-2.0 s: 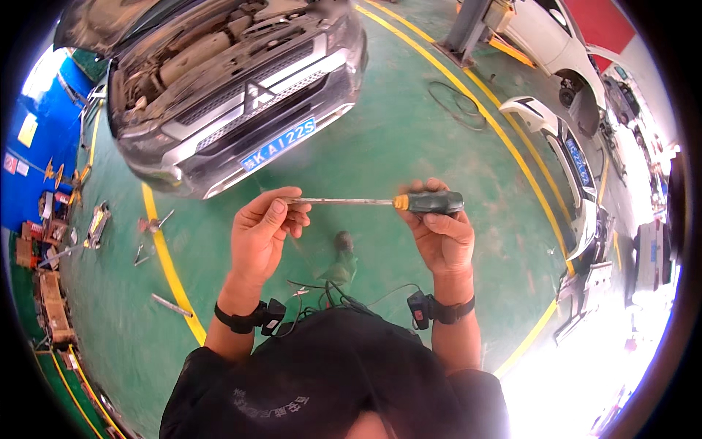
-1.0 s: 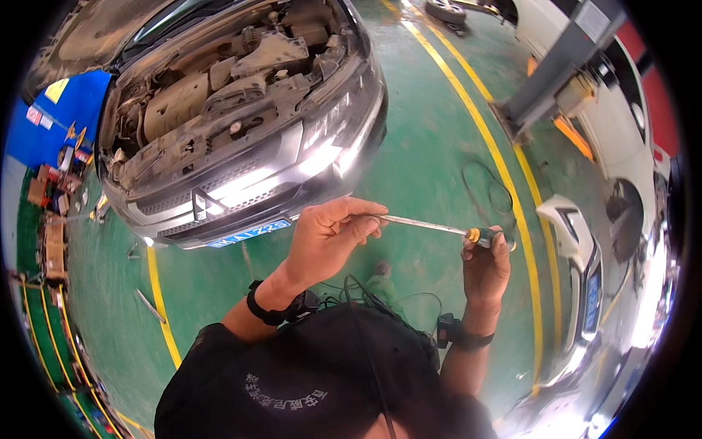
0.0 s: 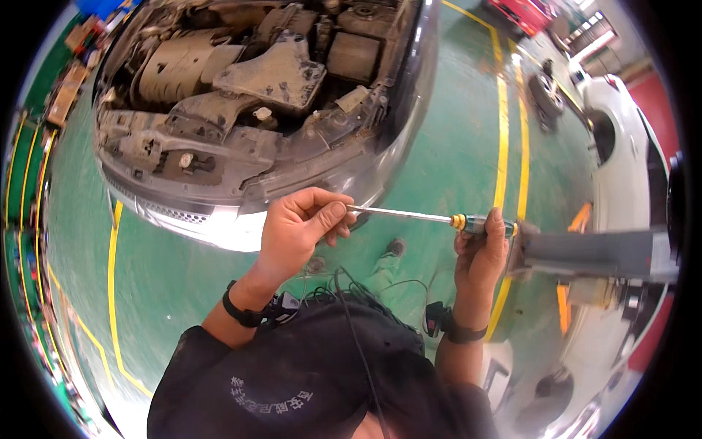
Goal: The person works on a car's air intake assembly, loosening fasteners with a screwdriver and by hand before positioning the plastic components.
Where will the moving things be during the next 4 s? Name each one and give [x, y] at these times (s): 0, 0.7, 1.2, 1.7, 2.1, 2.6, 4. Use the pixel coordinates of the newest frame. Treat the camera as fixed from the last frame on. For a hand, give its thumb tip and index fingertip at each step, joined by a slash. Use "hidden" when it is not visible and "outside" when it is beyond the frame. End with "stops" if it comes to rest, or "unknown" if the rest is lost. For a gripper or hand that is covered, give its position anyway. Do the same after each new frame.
screwdriver with green and yellow handle: [439, 218] [438, 89] [390, 53] outside outside outside [314, 29]
dusty plastic air intake duct: [274, 76] [274, 76] [274, 76] [274, 76] [274, 76] [277, 90] [286, 90]
left hand: [340, 206]/[349, 202] [376, 123]/[380, 127] [327, 91]/[337, 95] outside [257, 77]/[262, 94] [282, 111]/[290, 128] [299, 116]/[292, 129]
right hand: [498, 209]/[484, 224] [466, 62]/[457, 70] [418, 13]/[413, 34] outside outside outside [323, 23]/[314, 19]

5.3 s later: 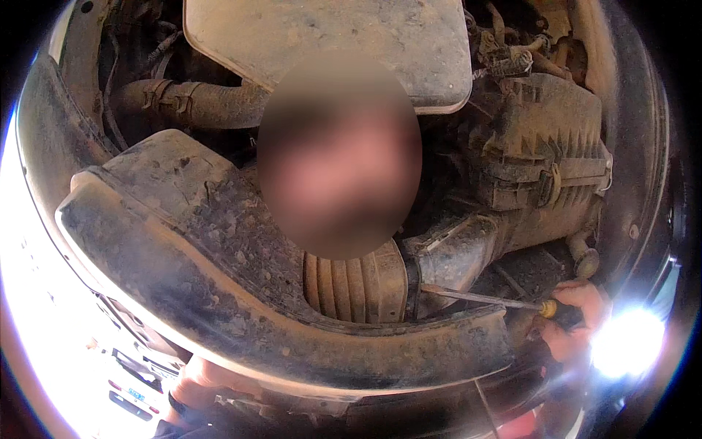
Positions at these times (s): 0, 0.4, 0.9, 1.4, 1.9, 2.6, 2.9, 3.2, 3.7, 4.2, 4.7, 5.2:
screwdriver with green and yellow handle: [521, 305] [521, 296] [509, 288] [458, 293] [471, 299] [486, 306] [503, 300] [511, 334] [463, 431] [453, 417] [439, 415] [451, 408]
dusty plastic air intake duct: [252, 324] [256, 323] [257, 324] [278, 313] [307, 303] [326, 300] [331, 289] [306, 286] [331, 329] [299, 312] [287, 314] [311, 329]
left hand: [261, 383]/[266, 319] [265, 382]/[270, 317] [264, 380]/[269, 313] [263, 386]/[266, 314] [286, 387]/[286, 323] [284, 357]/[280, 284] [289, 333]/[291, 270] [260, 309]/[286, 269] [247, 339]/[261, 291] [221, 338]/[225, 274] [215, 339]/[213, 276] [234, 345]/[239, 276]
right hand: [533, 325]/[559, 298] [548, 313]/[557, 289] [531, 289]/[539, 279] [499, 311]/[509, 310] [510, 315]/[513, 324] [495, 315]/[493, 330] [511, 314]/[513, 326] [521, 351]/[518, 360] outside/[454, 435] [442, 430]/[460, 427] [443, 433]/[450, 429] [440, 428]/[458, 423]

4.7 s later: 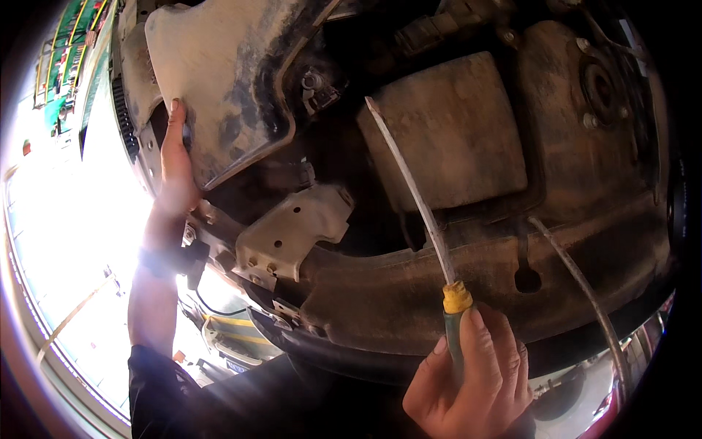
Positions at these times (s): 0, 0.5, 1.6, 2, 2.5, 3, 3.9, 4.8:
screwdriver with green and yellow handle: [443, 255] [468, 235] [515, 213] [538, 230] [540, 273] [548, 317] outside outside
dusty plastic air intake duct: [225, 79] [230, 73] [210, 68] [210, 68] [216, 59] [214, 66] [205, 57] [213, 43]
left hand: [178, 100]/[204, 100] [184, 96]/[219, 95] unknown
right hand: [471, 330]/[482, 307] [472, 328]/[503, 294] [508, 303]/[538, 277] [515, 320]/[556, 288] [503, 340]/[548, 313] [504, 350]/[548, 341] unknown

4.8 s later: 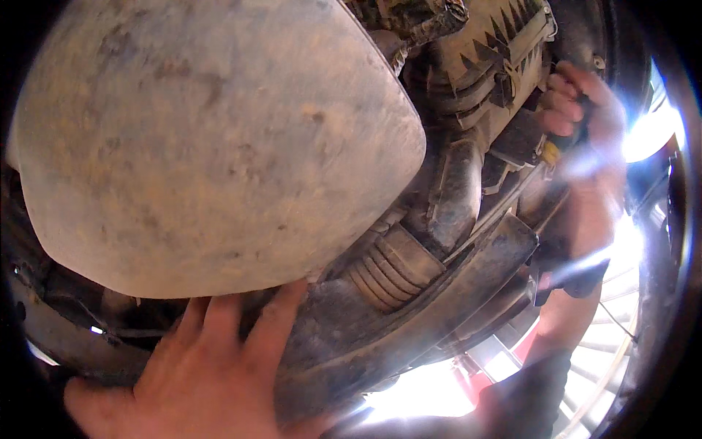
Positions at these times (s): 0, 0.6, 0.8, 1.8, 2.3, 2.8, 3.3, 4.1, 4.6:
screwdriver with green and yellow handle: [529, 179] [554, 210] [596, 239] [417, 418] [282, 411] [307, 361] [306, 356] [307, 359] [308, 352]
dusty plastic air intake duct: [411, 335] [410, 347] [388, 347] [457, 374] [354, 264] [362, 283] [362, 277] [362, 282] [368, 286]
left hand: [305, 397]/[314, 268] [313, 410]/[291, 274] [296, 404]/[270, 287] [402, 437]/[411, 395] [303, 391]/[305, 387] [335, 354]/[308, 375] [331, 347]/[305, 373] [334, 351]/[308, 373] [332, 349]/[309, 365]
right hand: [568, 66]/[573, 80] [632, 150]/[629, 153] [648, 236]/[645, 237] [493, 355]/[483, 363] [439, 222]/[426, 212] [426, 188]/[407, 184] [407, 198]/[386, 188] [406, 195]/[382, 192] [413, 193]/[389, 189]

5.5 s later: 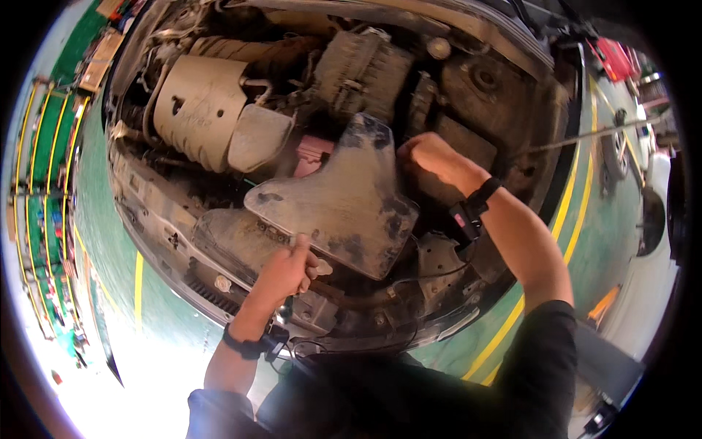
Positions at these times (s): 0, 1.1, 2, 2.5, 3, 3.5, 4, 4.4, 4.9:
screwdriver with green and yellow handle: [298, 263] [457, 125] [420, 130] [409, 132] [410, 132] [404, 132] [401, 130] [399, 132] [394, 131]
left hand: [305, 235]/[314, 265] [389, 85]/[395, 109] [327, 125]/[339, 138] [334, 129]/[351, 150] stops
right hand: [407, 154]/[399, 156] [515, 95]/[509, 100] [459, 89]/[456, 101] [446, 85]/[444, 96] [449, 88]/[446, 101] [437, 90]/[430, 96] [435, 87]/[430, 96] [437, 87]/[434, 95] [432, 79]/[428, 89]

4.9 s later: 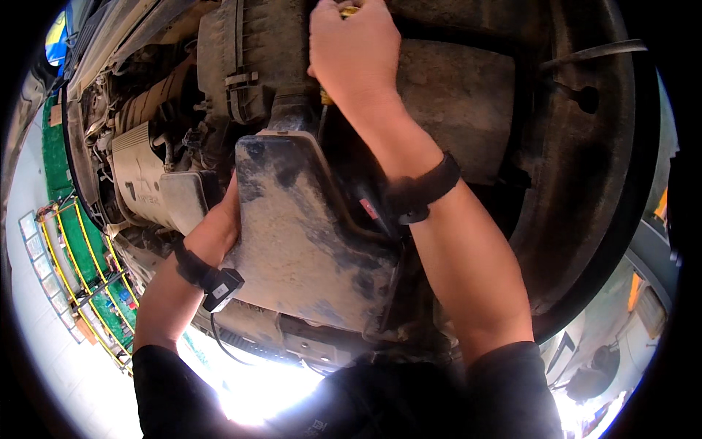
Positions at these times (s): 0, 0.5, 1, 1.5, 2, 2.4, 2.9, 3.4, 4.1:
screwdriver with green and yellow handle: [325, 111] [343, 113] [353, 114] [381, 103] [403, 85] [419, 64] hidden hidden [266, 57]
dusty plastic air intake duct: [304, 239] [316, 234] [318, 230] [346, 225] [353, 227] [355, 230] [350, 225] [355, 227] [374, 246]
left hand: [264, 144]/[302, 156] [271, 149]/[310, 164] [259, 152]/[283, 159] [329, 308]/[297, 249] [324, 298]/[314, 268] [311, 301]/[313, 273] [302, 303]/[308, 273] [303, 302]/[310, 272] [306, 304]/[315, 269]
right hand: outside/[346, 15] [350, 18]/[357, 35] [360, 19]/[364, 25] [379, 10]/[386, 18] [391, 4]/[392, 12] [397, 1]/[397, 18] [411, 15]/[408, 36] outside/[391, 14] [163, 12]/[164, 15]

